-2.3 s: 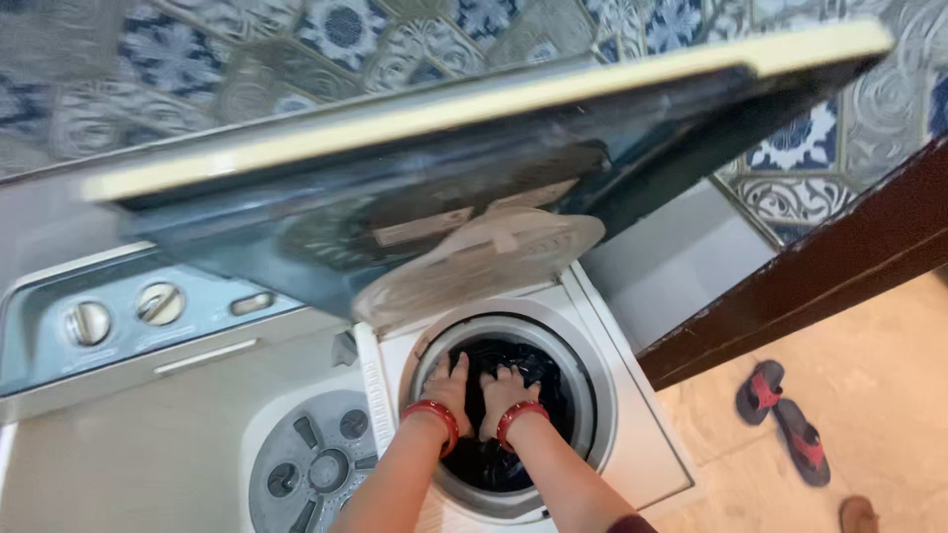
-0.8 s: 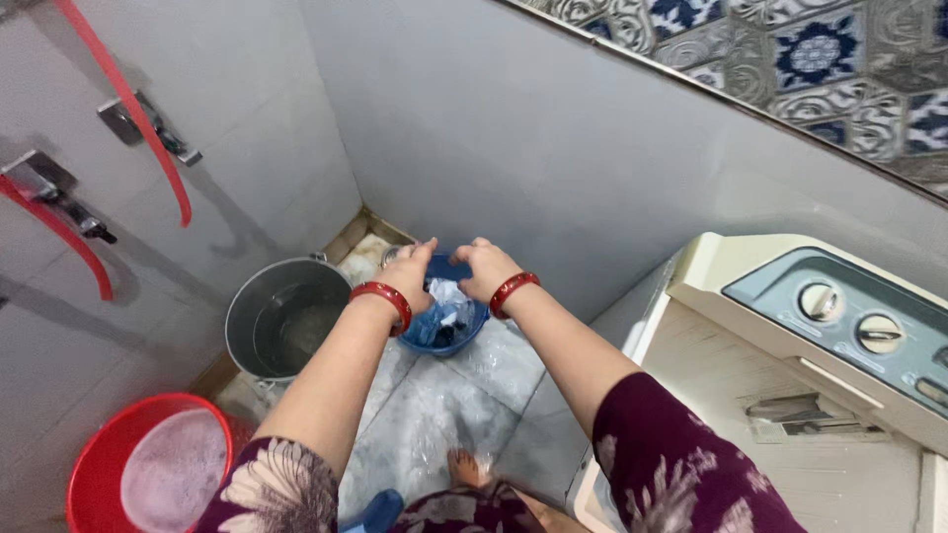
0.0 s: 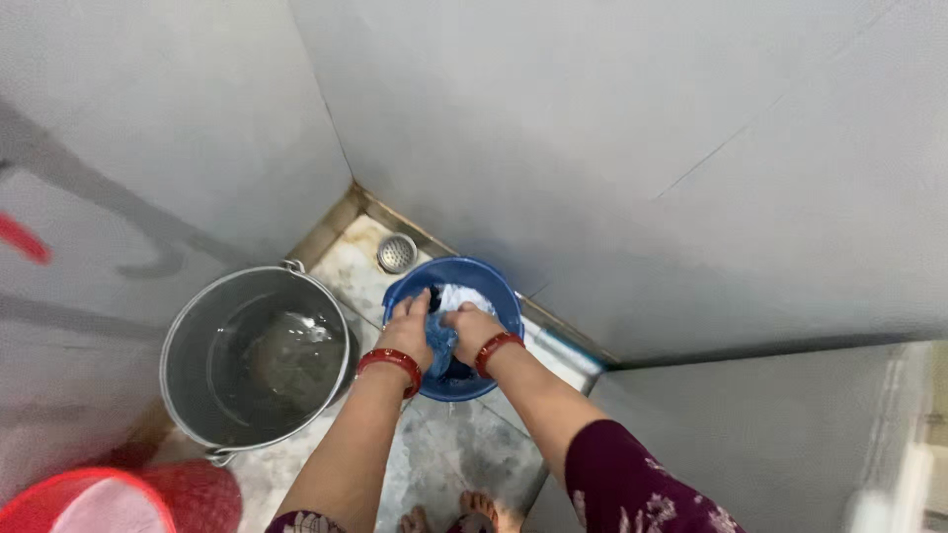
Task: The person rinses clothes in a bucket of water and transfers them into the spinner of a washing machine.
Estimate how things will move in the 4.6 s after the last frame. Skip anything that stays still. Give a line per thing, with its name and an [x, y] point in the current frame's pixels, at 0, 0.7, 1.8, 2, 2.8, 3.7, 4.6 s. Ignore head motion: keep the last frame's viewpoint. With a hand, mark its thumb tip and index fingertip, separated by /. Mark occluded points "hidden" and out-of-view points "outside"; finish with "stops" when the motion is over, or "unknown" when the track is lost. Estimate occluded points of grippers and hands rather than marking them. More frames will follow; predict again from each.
light blue garment: [440, 339] [429, 338] [441, 277] [445, 270] [428, 44] [337, 70] outside
left hand: [420, 351]/[424, 293] [421, 355]/[412, 320] [390, 242]/[387, 236] [445, 240]/[445, 224] [462, 86]/[340, 2] [435, 108]/[397, 73] outside
right hand: [463, 347]/[442, 324] [434, 355]/[437, 336] [513, 268]/[507, 240] [462, 272]/[470, 208] [540, 64]/[552, 36] [461, 57]/[429, 84] outside

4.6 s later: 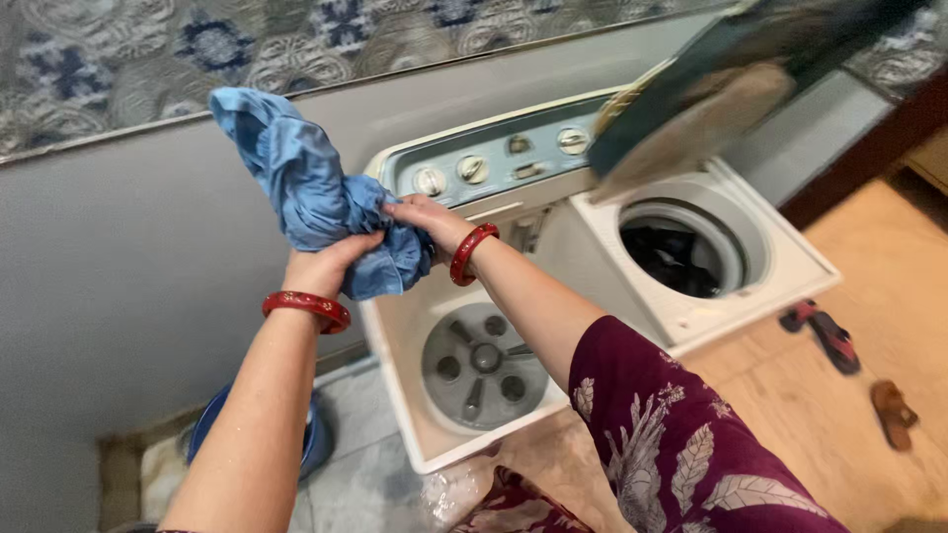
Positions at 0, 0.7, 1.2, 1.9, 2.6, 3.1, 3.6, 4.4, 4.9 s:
light blue garment: [326, 200] [662, 188] [691, 196] [743, 172] [715, 192] [671, 242] [653, 244] [671, 232] [671, 232]
left hand: [376, 236]/[366, 208] [664, 210]/[649, 187] [656, 206]/[641, 180] [722, 167]/[712, 136] [688, 246]/[689, 209] [656, 291]/[647, 228] [635, 285]/[624, 242] [535, 242]/[508, 202] [250, 406]/[200, 363]
right hand: [382, 203]/[371, 220] [693, 143]/[680, 147] [714, 169]/[701, 161] [756, 143]/[746, 130] [733, 203]/[720, 182] [689, 291]/[643, 229] [673, 293]/[631, 247] [543, 237]/[521, 215] [314, 347]/[276, 331]

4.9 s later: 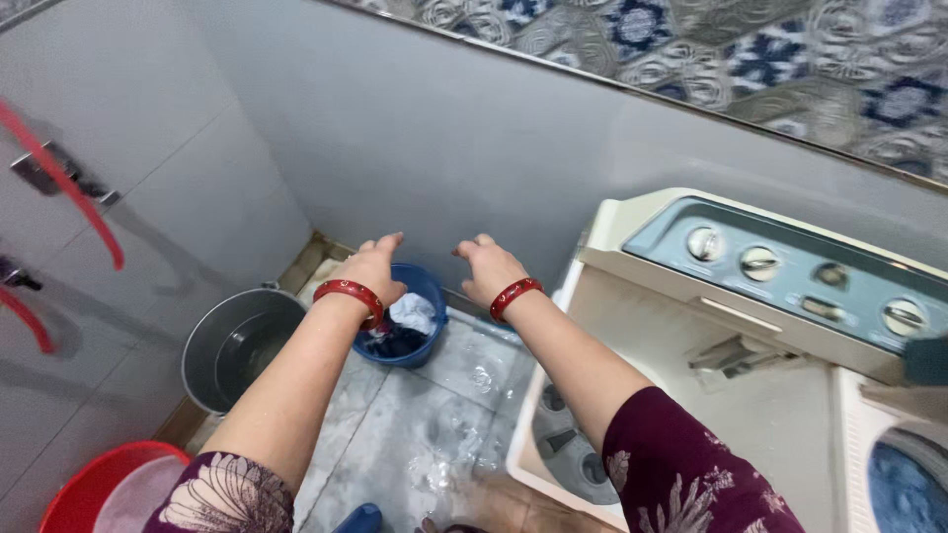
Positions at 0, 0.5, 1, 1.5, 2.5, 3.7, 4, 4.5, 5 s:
dark navy garment: [397, 341] [397, 341] [397, 341] [397, 341] [415, 330] [408, 298] [398, 291] [373, 270] [348, 177]
left hand: [401, 291]/[399, 236] [363, 299]/[350, 242] [373, 331]/[358, 285] [394, 336]/[380, 299] [402, 320]/[405, 307] [410, 323]/[392, 289] [375, 279]/[384, 276] [351, 232]/[364, 236] [312, 159]/[348, 156]
right hand: [469, 288]/[456, 255] [396, 284]/[374, 244] [412, 320]/[394, 285] [414, 342]/[397, 306] [424, 322]/[421, 308] [411, 291]/[415, 276] [409, 283]/[415, 267] [391, 255]/[386, 253] [374, 164]/[378, 159]

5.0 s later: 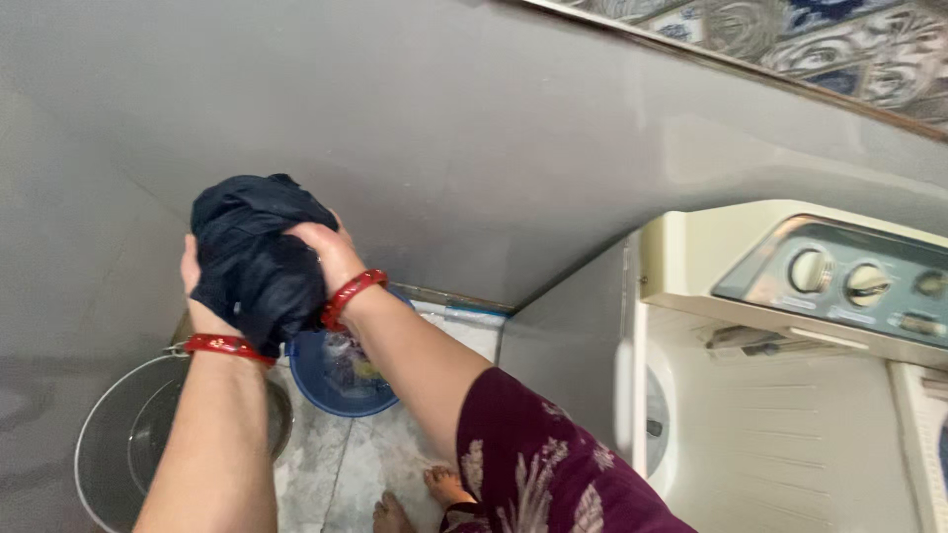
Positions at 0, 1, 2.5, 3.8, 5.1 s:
dark navy garment: [259, 255] [268, 290] outside [875, 445] [910, 461]
left hand: [189, 240]/[247, 215] [188, 246]/[226, 245] outside/[930, 372] [818, 437]/[853, 397] [872, 494]/[864, 413]
right hand: [296, 228]/[297, 210] [315, 241]/[294, 250] outside [892, 504]/[864, 406] [931, 524]/[900, 429]

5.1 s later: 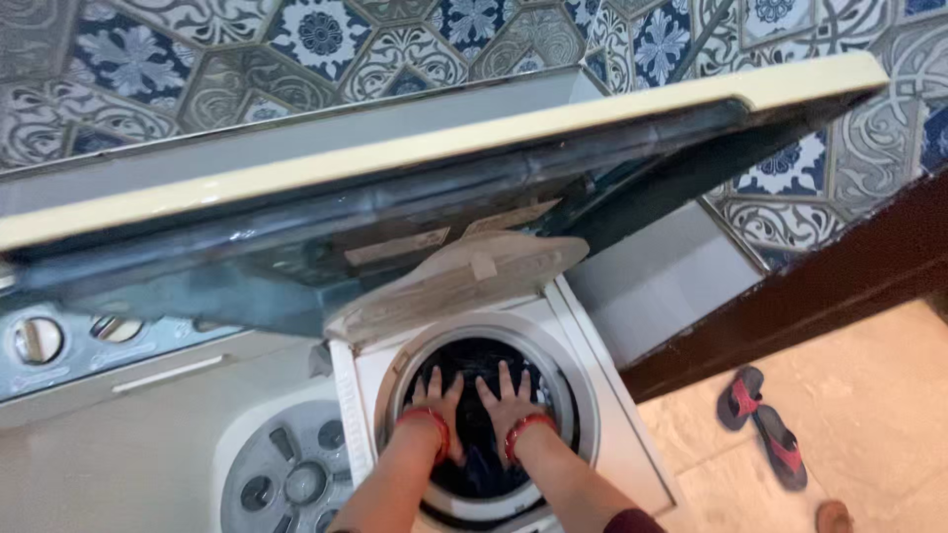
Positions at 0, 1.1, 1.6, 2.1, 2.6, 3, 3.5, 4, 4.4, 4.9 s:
dark navy garment: [477, 412] [373, 448] [373, 448] [373, 448] hidden hidden hidden hidden hidden hidden
left hand: [448, 465]/[453, 378] outside outside outside outside outside outside outside outside/[1, 525] outside
right hand: [508, 467]/[479, 380] outside outside outside outside outside outside outside/[23, 521] [110, 532]/[126, 507] outside/[61, 512]

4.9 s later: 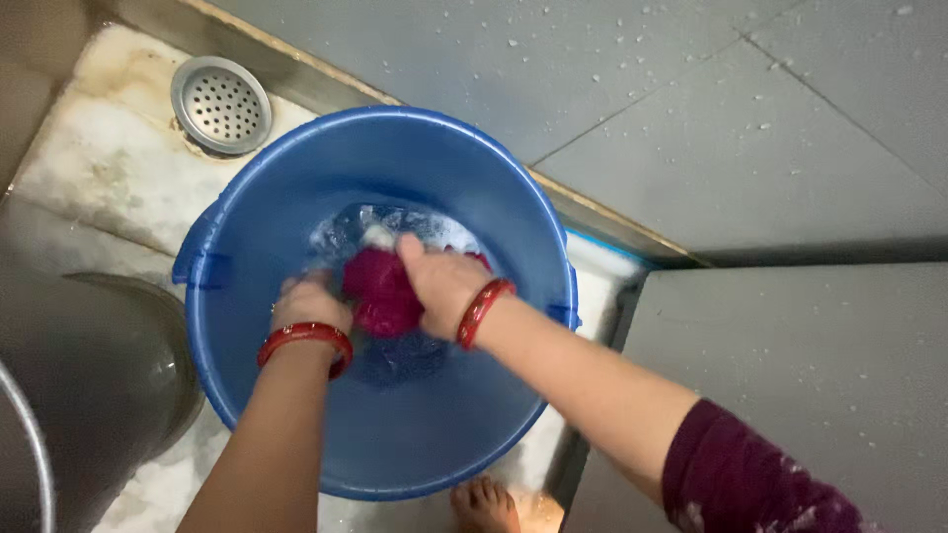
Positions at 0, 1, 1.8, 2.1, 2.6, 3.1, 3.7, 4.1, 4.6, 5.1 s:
magenta and yellow clothes bundle: [388, 290] [384, 310] [342, 329] hidden hidden hidden [296, 301] [267, 293] hidden hidden
left hand: [329, 320]/[330, 278] [345, 268]/[339, 294] [259, 249]/[322, 254] outside/[163, 91] unknown
right hand: [428, 315]/[408, 259] [390, 319]/[368, 255] [370, 330]/[354, 286] [207, 150]/[258, 133] unknown

